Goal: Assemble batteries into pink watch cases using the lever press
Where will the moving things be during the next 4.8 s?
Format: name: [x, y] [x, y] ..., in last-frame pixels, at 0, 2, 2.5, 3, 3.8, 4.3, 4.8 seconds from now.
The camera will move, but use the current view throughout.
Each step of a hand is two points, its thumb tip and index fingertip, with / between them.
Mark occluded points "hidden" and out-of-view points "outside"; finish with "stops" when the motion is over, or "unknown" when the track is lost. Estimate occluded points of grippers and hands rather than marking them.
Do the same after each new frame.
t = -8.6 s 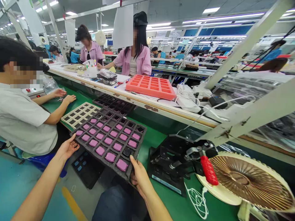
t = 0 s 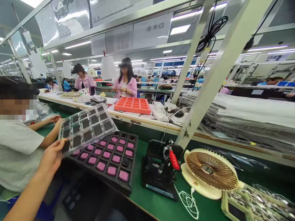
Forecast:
clear plastic tray of black squares: [87, 128] [95, 97] [95, 96] [100, 97] stops
pink watch case: hidden hidden hidden hidden hidden [100, 133] [112, 152]
left hand: [67, 141]/[66, 140] [91, 95]/[91, 96] [93, 97]/[93, 99] [125, 166]/[121, 163] [139, 218]/[142, 217] [105, 128]/[103, 127] [116, 151]/[113, 147]

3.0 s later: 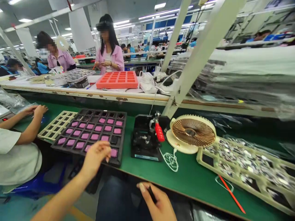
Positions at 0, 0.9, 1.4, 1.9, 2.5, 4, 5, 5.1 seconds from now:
black tweezers: hidden [168, 203] [161, 194] [154, 186] [150, 194] [195, 191] [166, 210] [166, 210]
pink watch case: hidden hidden [86, 117] [97, 134] [132, 178] [138, 188] [142, 190] [142, 190]
left hand: [110, 146]/[107, 143] [127, 185]/[129, 184] [90, 111]/[89, 110] [99, 133]/[99, 129] [133, 178]/[131, 170] [142, 188]/[143, 181] [147, 188]/[147, 184] [147, 188]/[146, 184]

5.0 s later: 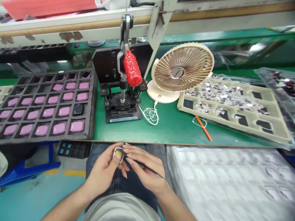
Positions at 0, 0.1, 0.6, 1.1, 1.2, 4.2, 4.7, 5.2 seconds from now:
black tweezers: [145, 167] [145, 167] [147, 173] [150, 166] [150, 165] [164, 173] [149, 170] [130, 167]
pink watch case: [118, 154] [119, 154] [121, 153] [123, 151] [124, 151] [146, 167] [128, 164] [104, 159]
right hand: [130, 160]/[127, 157] [130, 160]/[127, 157] [132, 163]/[129, 161] [137, 159]/[136, 157] [138, 159]/[138, 157] [150, 170]/[147, 170] unknown

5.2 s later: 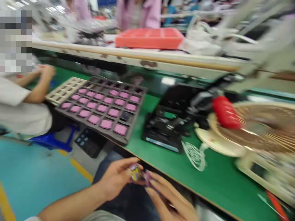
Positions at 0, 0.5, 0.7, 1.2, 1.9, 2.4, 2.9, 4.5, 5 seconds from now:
black tweezers: [168, 203] [160, 211] [161, 211] [148, 199] [162, 193] [173, 188] hidden [196, 182] [152, 118]
pink watch case: [139, 174] [144, 178] [146, 177] [143, 171] [150, 177] [159, 180] [170, 159] [167, 131] hidden
pink watch case: hidden hidden hidden hidden hidden hidden hidden [183, 156] [108, 88]
left hand: [135, 174]/[139, 162] [142, 182]/[142, 167] [144, 186]/[143, 167] [142, 176]/[142, 163] [149, 180]/[148, 165] [147, 176]/[166, 182] [167, 157]/[174, 159] [168, 145]/[175, 135] unknown
right hand: [149, 191]/[147, 182] [150, 190]/[146, 184] [151, 189]/[147, 183] [151, 189]/[143, 177] [153, 183]/[156, 194] [164, 177]/[163, 190] [241, 146]/[247, 122] [179, 162]/[181, 149] [107, 91]/[110, 88]

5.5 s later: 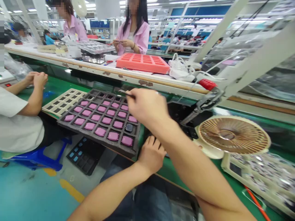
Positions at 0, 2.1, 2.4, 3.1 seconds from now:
black tweezers: [128, 94] [215, 190] [238, 202] [199, 164]
right hand: [128, 95]/[130, 98] [215, 179]/[199, 180] [235, 188]/[232, 200] [198, 168]/[192, 160]

